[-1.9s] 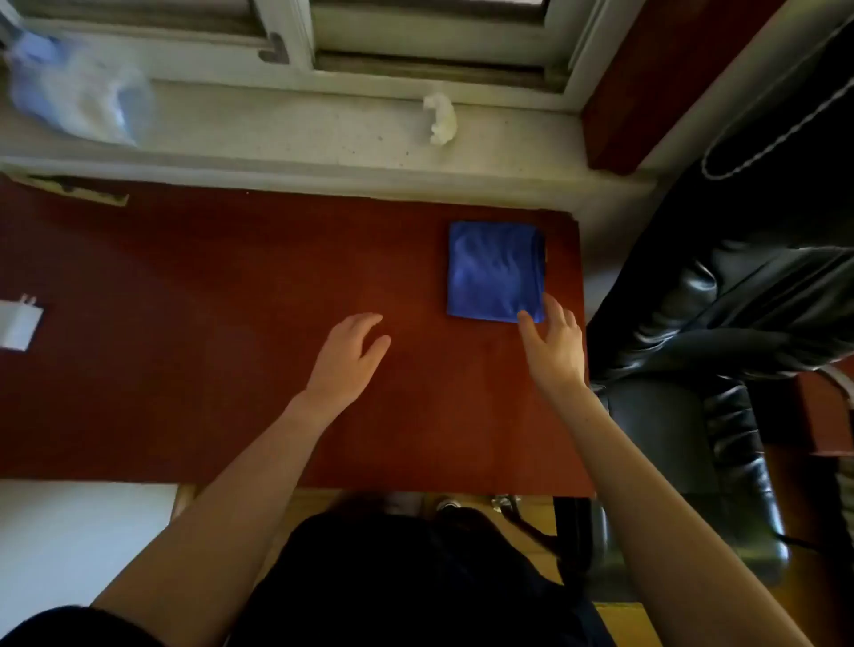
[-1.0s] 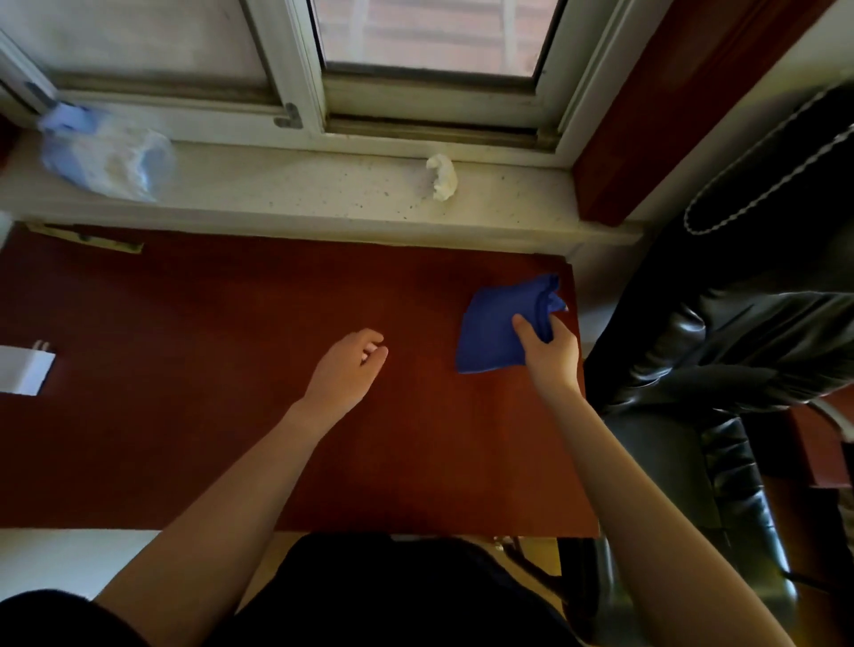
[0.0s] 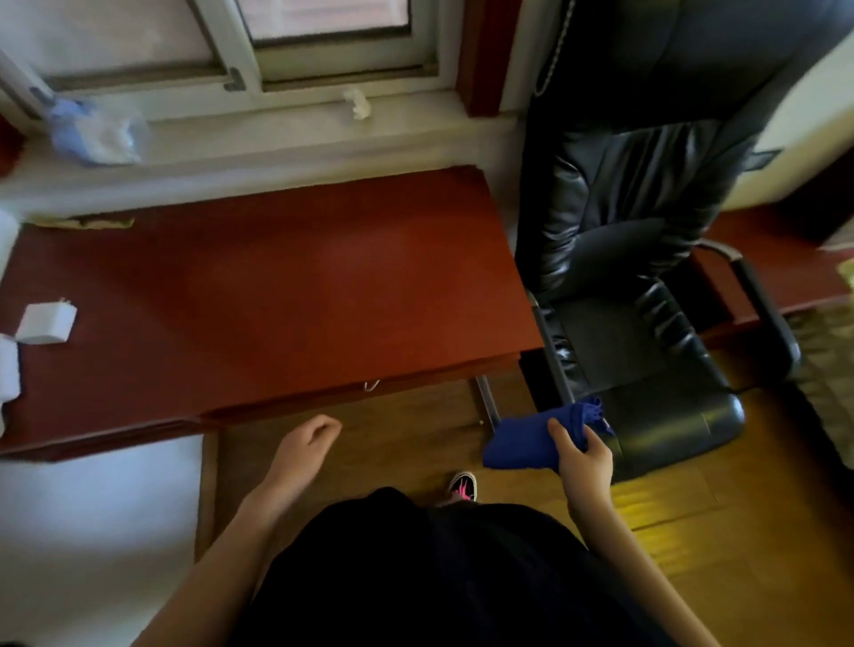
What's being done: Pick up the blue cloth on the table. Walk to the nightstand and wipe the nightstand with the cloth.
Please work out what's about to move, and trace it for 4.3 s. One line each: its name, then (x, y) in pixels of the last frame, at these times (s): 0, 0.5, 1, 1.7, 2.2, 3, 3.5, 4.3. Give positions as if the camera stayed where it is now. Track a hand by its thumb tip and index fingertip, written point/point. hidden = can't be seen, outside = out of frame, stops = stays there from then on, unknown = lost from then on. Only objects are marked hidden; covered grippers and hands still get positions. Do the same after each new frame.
blue cloth: (542, 436) outside outside outside outside outside outside (805, 268)
left hand: (338, 422)/(348, 426) (296, 495)/(300, 507) (439, 585)/(437, 592) outside (850, 574)/(850, 589) outside outside (735, 281)/(710, 274)
right hand: (553, 421)/(551, 426) outside outside outside outside outside outside (824, 276)/(825, 277)

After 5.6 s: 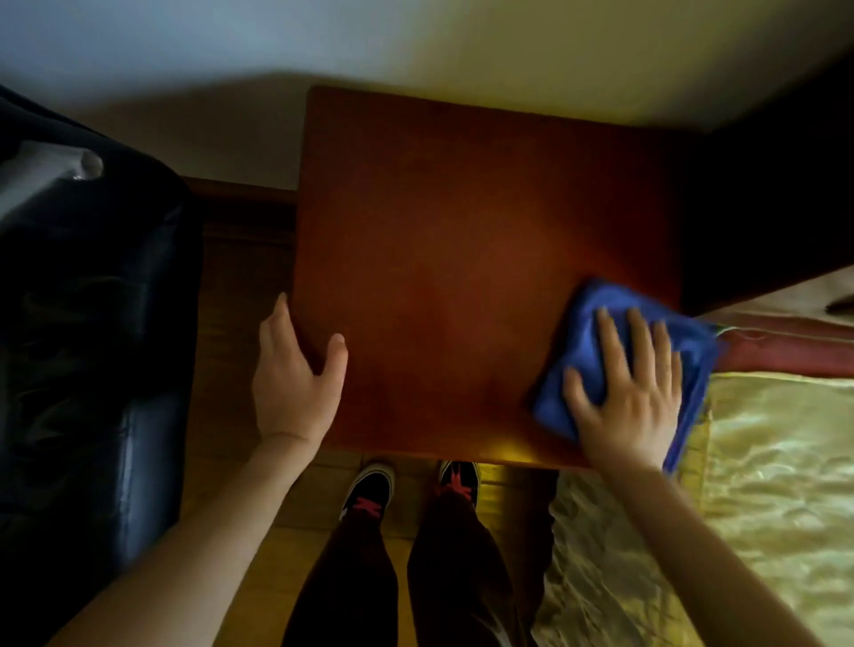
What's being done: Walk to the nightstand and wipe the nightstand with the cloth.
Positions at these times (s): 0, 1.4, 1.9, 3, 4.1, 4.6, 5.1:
blue cloth: (624, 374) (476, 404) (391, 184) (406, 421) (504, 185) (497, 381) (449, 357)
left hand: (339, 331)/(287, 291) (328, 329)/(277, 289) (316, 329)/(279, 291) (290, 332)/(282, 295) (302, 329)/(283, 291) (301, 331)/(287, 292) (301, 343)/(284, 317)
right hand: (570, 366)/(604, 315) (417, 431)/(423, 370) (342, 206)/(332, 150) (355, 442)/(346, 384) (451, 179)/(468, 126) (429, 375)/(457, 318) (465, 400)/(536, 375)

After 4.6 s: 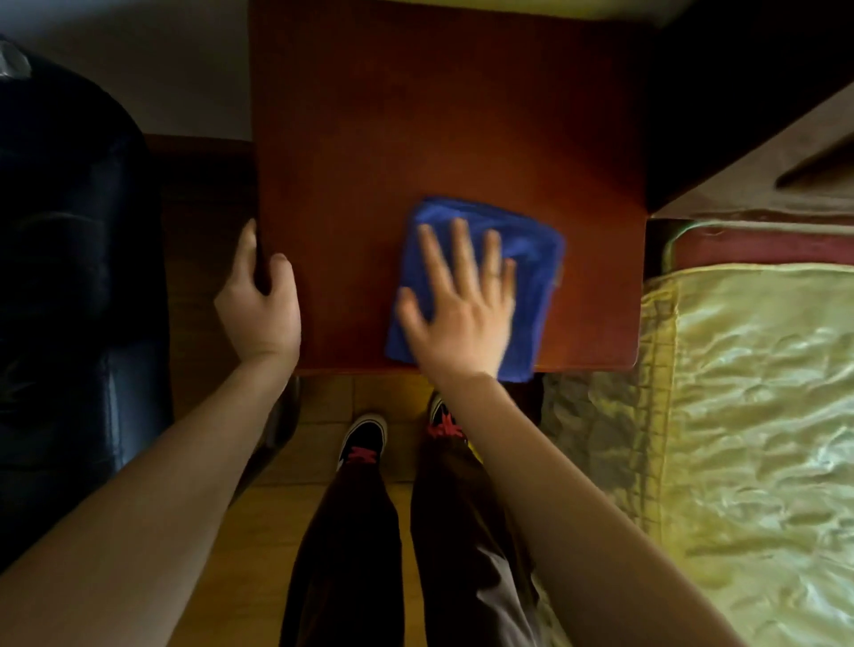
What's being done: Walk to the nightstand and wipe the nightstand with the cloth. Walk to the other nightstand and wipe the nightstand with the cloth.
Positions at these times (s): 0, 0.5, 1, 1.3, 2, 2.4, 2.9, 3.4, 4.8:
blue cloth: (476, 288) (427, 268) (605, 422) hidden hidden hidden outside outside outside
left hand: (275, 255)/(255, 219) (276, 266)/(256, 246) outside/(68, 332) unknown
right hand: (409, 289)/(432, 229) (447, 306)/(513, 279) (624, 345)/(645, 384) unknown

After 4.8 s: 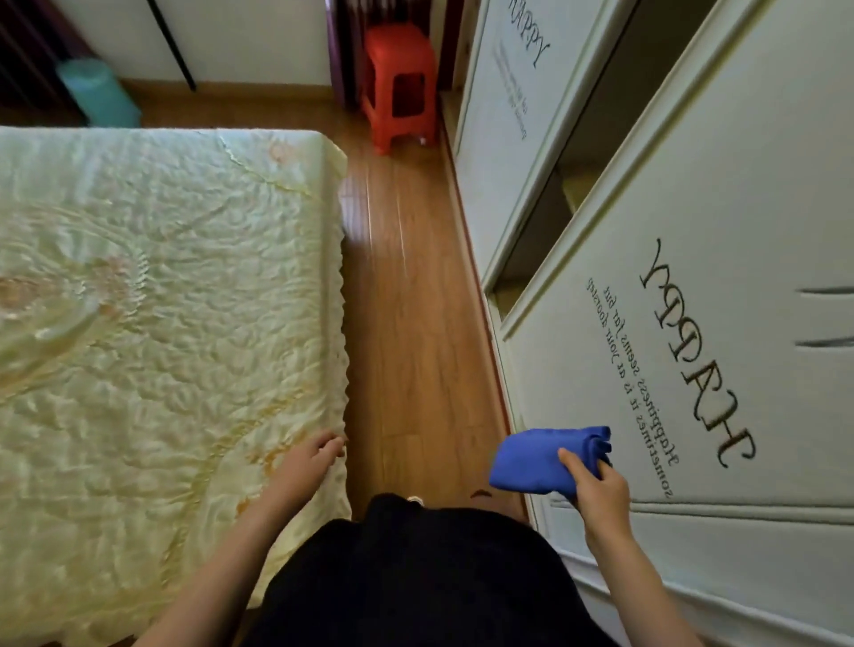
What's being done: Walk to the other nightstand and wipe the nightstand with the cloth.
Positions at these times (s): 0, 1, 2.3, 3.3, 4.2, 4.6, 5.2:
blue cloth: (548, 459) (456, 122) outside outside outside outside outside
left hand: (340, 438)/(353, 443) (333, 164)/(344, 166) (277, 16)/(285, 19) outside outside outside outside
right hand: (560, 453)/(567, 452) (462, 110)/(464, 118) outside outside outside outside outside

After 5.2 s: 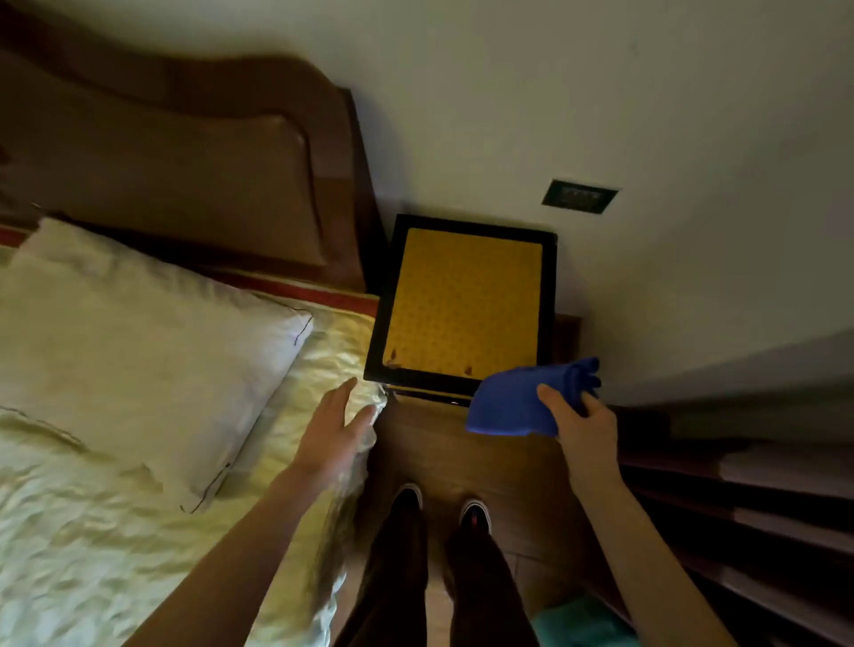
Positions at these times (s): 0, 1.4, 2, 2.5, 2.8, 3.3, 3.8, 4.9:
blue cloth: (531, 399) (492, 365) (465, 297) (429, 256) (429, 339) (416, 238) (465, 287) (521, 323)
left hand: (373, 405)/(356, 378) (382, 323)/(384, 324) (381, 323)/(387, 324) (378, 323)/(382, 318) (375, 322)/(379, 318) (373, 324)/(380, 317) (382, 322)/(385, 319) (380, 323)/(385, 323)
right hand: (541, 387)/(543, 380) (454, 379)/(470, 343) (432, 309)/(439, 277) (395, 265)/(403, 234) (399, 361)/(398, 325) (384, 244)/(391, 218) (433, 287)/(446, 260) (493, 326)/(508, 298)

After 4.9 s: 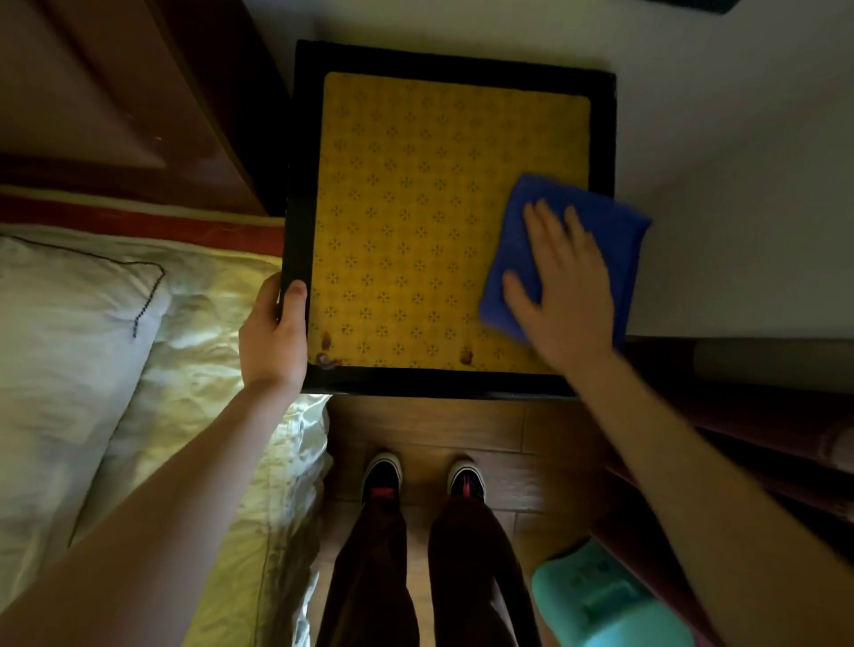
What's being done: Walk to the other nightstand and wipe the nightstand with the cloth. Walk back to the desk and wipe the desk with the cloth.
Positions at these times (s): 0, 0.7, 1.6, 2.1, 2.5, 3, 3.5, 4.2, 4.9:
blue cloth: (563, 263) (544, 352) hidden hidden hidden hidden hidden hidden hidden
left hand: (293, 282)/(306, 279) (296, 307)/(301, 296) unknown
right hand: (509, 272)/(534, 214) (558, 371)/(612, 363) unknown

